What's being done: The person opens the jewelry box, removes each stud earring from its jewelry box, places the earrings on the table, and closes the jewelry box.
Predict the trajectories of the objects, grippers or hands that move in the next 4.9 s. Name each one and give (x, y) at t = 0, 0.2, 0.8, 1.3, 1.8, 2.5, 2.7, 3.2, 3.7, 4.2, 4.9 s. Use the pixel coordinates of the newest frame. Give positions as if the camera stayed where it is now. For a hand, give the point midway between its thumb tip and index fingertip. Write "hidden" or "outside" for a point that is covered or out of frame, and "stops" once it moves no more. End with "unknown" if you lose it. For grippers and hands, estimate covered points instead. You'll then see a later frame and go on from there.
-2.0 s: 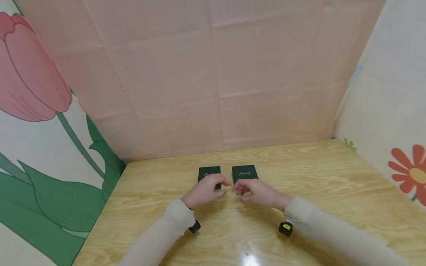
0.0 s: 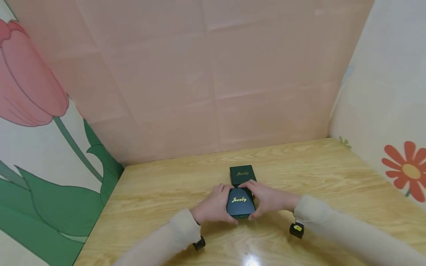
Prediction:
green jewelry box lid with gold lettering: (240, 201) (240, 204) (239, 205) (239, 204) (238, 205) (239, 204) (239, 204) (239, 204) (240, 204) (240, 202) (234, 191)
left hand: (244, 204) (244, 208) (243, 209) (243, 209) (243, 209) (250, 207) (250, 207) (250, 207) (250, 206) (250, 205) (244, 190)
right hand: (251, 202) (251, 206) (253, 206) (257, 209) stops

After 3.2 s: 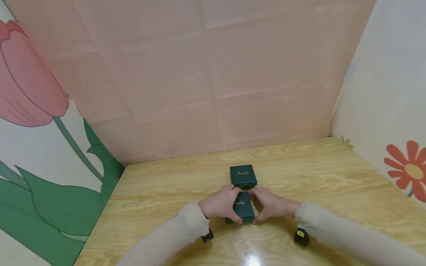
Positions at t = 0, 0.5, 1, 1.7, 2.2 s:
green jewelry box lid with gold lettering: (240, 204) (240, 204) (240, 203) (234, 191) (195, 162)
left hand: (250, 207) (250, 207) (251, 205) (244, 190) (208, 161)

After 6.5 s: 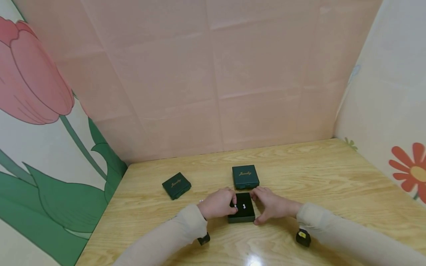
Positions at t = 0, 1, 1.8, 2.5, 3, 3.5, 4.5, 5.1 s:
small pearl stud earring: (236, 206) (236, 205) (214, 187) (212, 198) (212, 198) (211, 201) (211, 202) hidden
left hand: (243, 209) (243, 208) (223, 188) (220, 200) (219, 201) (219, 203) (230, 186) (248, 197)

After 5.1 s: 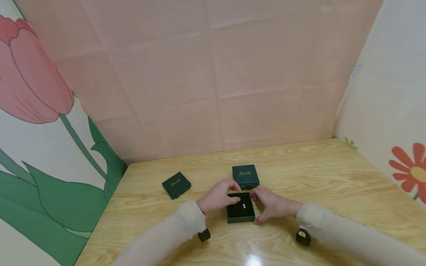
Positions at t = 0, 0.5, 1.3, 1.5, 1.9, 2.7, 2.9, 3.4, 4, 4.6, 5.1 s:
small pearl stud earring: (244, 205) (244, 205) (244, 205) (244, 205) (244, 205) (244, 205) (244, 205) (244, 204) (240, 194) (217, 195) (217, 198)
left hand: (248, 197) (251, 203) (252, 207) (252, 208) (252, 208) (252, 208) (252, 208) (252, 207) (247, 195) (225, 196) (225, 200)

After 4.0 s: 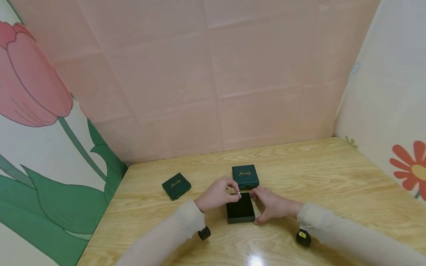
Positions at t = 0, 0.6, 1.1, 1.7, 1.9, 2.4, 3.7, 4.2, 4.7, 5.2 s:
green jewelry box lid with gold lettering: (176, 185) (176, 185) (176, 185) (176, 185) (176, 185) (176, 185) (176, 185) (177, 185) (192, 179) (233, 187)
small pearl stud earring: (240, 194) (217, 196) (217, 199) stops
left hand: (247, 196) (225, 197) (225, 200) (225, 202) (225, 203) (225, 203) (192, 174) (187, 184) (202, 178) (242, 186)

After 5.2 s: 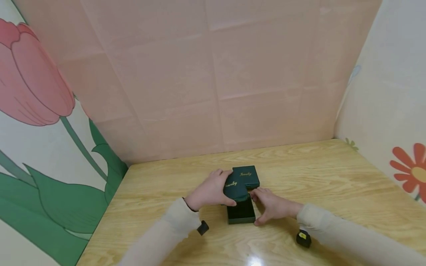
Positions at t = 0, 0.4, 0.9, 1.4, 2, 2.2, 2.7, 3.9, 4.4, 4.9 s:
green jewelry box lid with gold lettering: (234, 187) (241, 200) (242, 202) (242, 204) (241, 205) (241, 205) (238, 203) (212, 177) stops
green jewelry box base with black insert: (241, 209) (241, 210) (242, 211) (242, 210) (242, 211) (242, 211) (239, 210) (213, 184) stops
left hand: (242, 187) (250, 201) (252, 204) (252, 207) (250, 206) (245, 206) (241, 204) (215, 180) (216, 183) (217, 178)
right hand: (260, 210) (259, 210) (260, 210) (259, 211) (260, 211) (260, 211) (257, 208) (230, 179) (229, 183) (230, 175)

